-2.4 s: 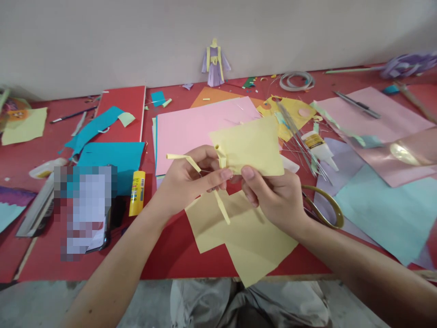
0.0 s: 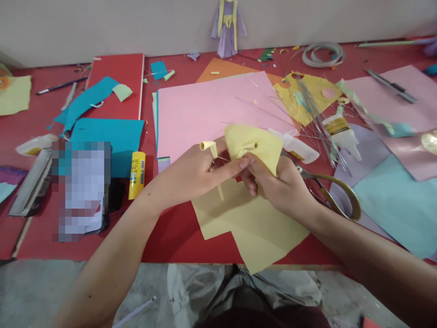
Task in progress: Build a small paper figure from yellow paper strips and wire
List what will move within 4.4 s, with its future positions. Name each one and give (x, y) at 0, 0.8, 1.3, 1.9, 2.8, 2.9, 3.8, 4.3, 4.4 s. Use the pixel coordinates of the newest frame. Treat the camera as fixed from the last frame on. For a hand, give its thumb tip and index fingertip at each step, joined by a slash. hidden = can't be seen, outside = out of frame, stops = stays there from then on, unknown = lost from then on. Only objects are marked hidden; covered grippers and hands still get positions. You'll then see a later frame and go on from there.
wire figure with yellow paper limbs: (222, 159) (223, 161) (225, 163) (226, 163) (227, 164) (227, 164) stops
left hand: (247, 165)/(247, 164) (248, 163)/(241, 162) (249, 164)/(238, 166) (252, 164)/(241, 166) (251, 164)/(240, 167) (251, 165)/(243, 164) (249, 166)/(244, 168) (248, 166)/(240, 170) (248, 167)/(239, 170)

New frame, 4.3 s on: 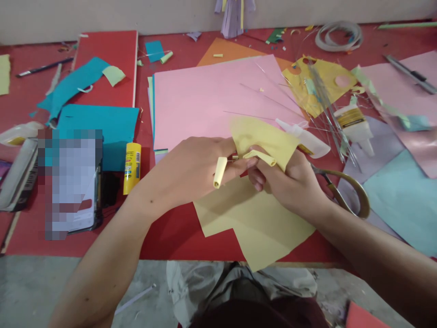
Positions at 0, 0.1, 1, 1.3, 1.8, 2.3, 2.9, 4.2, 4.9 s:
wire figure with yellow paper limbs: (234, 159) (235, 159) (228, 152) (227, 150) (223, 148) (218, 142) (223, 139) (226, 149) (224, 151)
small yellow paper piece: (265, 139) (266, 139) (298, 140) (299, 139) (283, 128) (282, 135) (271, 140) (272, 116) (266, 113)
left hand: (256, 160)/(245, 164) (255, 161)/(244, 164) (264, 156)/(243, 176) (258, 158)/(241, 176) (248, 154)/(234, 174) (246, 152)/(226, 173) (262, 144)/(237, 171) (251, 150)/(239, 164) (251, 149)/(236, 166)
right hand: (249, 152)/(257, 173) (249, 151)/(259, 174) (264, 152)/(260, 178) (265, 152)/(262, 181) (260, 145)/(255, 177) (258, 152)/(267, 182) (252, 155)/(268, 179) (260, 139)/(256, 171) (263, 138)/(257, 166)

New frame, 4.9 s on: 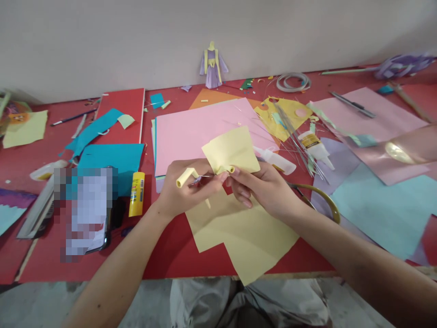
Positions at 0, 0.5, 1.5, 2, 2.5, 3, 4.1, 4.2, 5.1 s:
small yellow paper piece: (231, 149) (237, 152) (234, 149) (231, 150) (225, 156) (226, 155) (234, 153) (234, 154) (241, 150)
left hand: (224, 174)/(216, 187) (222, 169)/(218, 170) (223, 172)/(223, 171) (226, 172)/(221, 172) (225, 174)/(220, 172) (225, 174)/(222, 170) (223, 178)/(223, 179) (223, 178)/(224, 180) (231, 180)/(235, 176)
right hand: (230, 166)/(231, 186) (227, 169)/(234, 192) (229, 166)/(230, 186) (227, 164)/(234, 189) (224, 170)/(230, 191) (224, 169)/(230, 192) (233, 174)/(237, 198) (233, 174)/(238, 197) (241, 164)/(237, 190)

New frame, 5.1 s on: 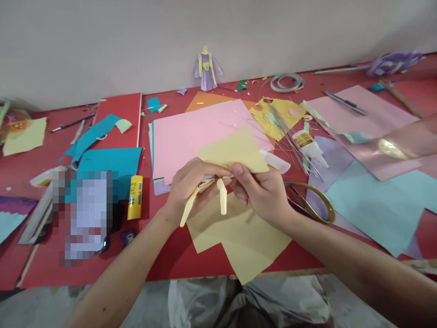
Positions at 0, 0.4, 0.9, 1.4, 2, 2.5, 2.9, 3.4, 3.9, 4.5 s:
wire figure with yellow paper limbs: (207, 183) (204, 181) (196, 172) (197, 166) stops
small yellow paper piece: (234, 151) (233, 150) (228, 154) (228, 172) (231, 172) (228, 179) (227, 181) stops
left hand: (226, 181)/(229, 176) (226, 182)/(224, 177) (224, 174)/(215, 174) (216, 168)/(209, 171) (220, 171)/(212, 172) (221, 167)/(214, 171) (221, 166)/(216, 171) (220, 168)/(215, 171) stops
right hand: (233, 165)/(232, 190) (237, 160)/(249, 202) (231, 166)/(237, 137) (222, 175)/(218, 174) (222, 173)/(220, 174) (223, 169)/(224, 177) (223, 169)/(227, 179) stops

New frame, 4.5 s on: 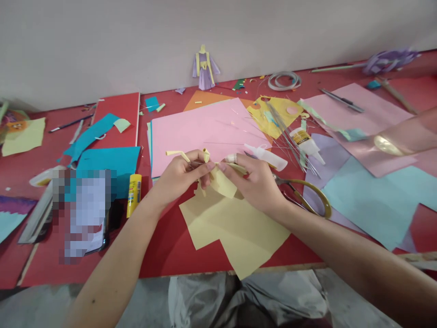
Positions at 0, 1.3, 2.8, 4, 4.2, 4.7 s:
small yellow paper piece: (224, 180) (225, 184) (223, 189) (226, 188) stops

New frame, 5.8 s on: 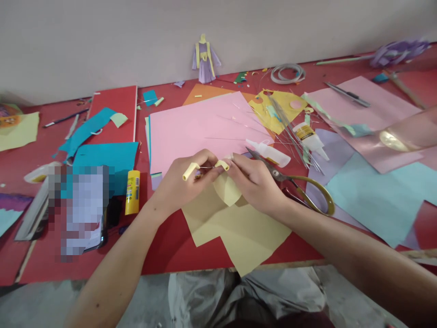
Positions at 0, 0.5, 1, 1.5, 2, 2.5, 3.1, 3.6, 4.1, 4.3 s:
wire figure with yellow paper limbs: (207, 168) (209, 172) (208, 174) (209, 174) (211, 176) stops
small yellow paper piece: (227, 188) (229, 192) (232, 195) (231, 196) (226, 197) (227, 200) stops
left hand: (222, 170)/(218, 170) (222, 174)/(218, 175) (223, 175)/(218, 175) (223, 175)/(218, 176) (222, 175)/(218, 177) (223, 176)/(219, 177) (220, 176)/(217, 178) (216, 176)/(211, 181) stops
right hand: (223, 162)/(238, 177) (223, 161)/(243, 177) (225, 160)/(244, 179) (223, 163)/(245, 179) (222, 164)/(241, 180) (221, 165)/(242, 179) (218, 166)/(240, 179) (217, 167)/(239, 179) stops

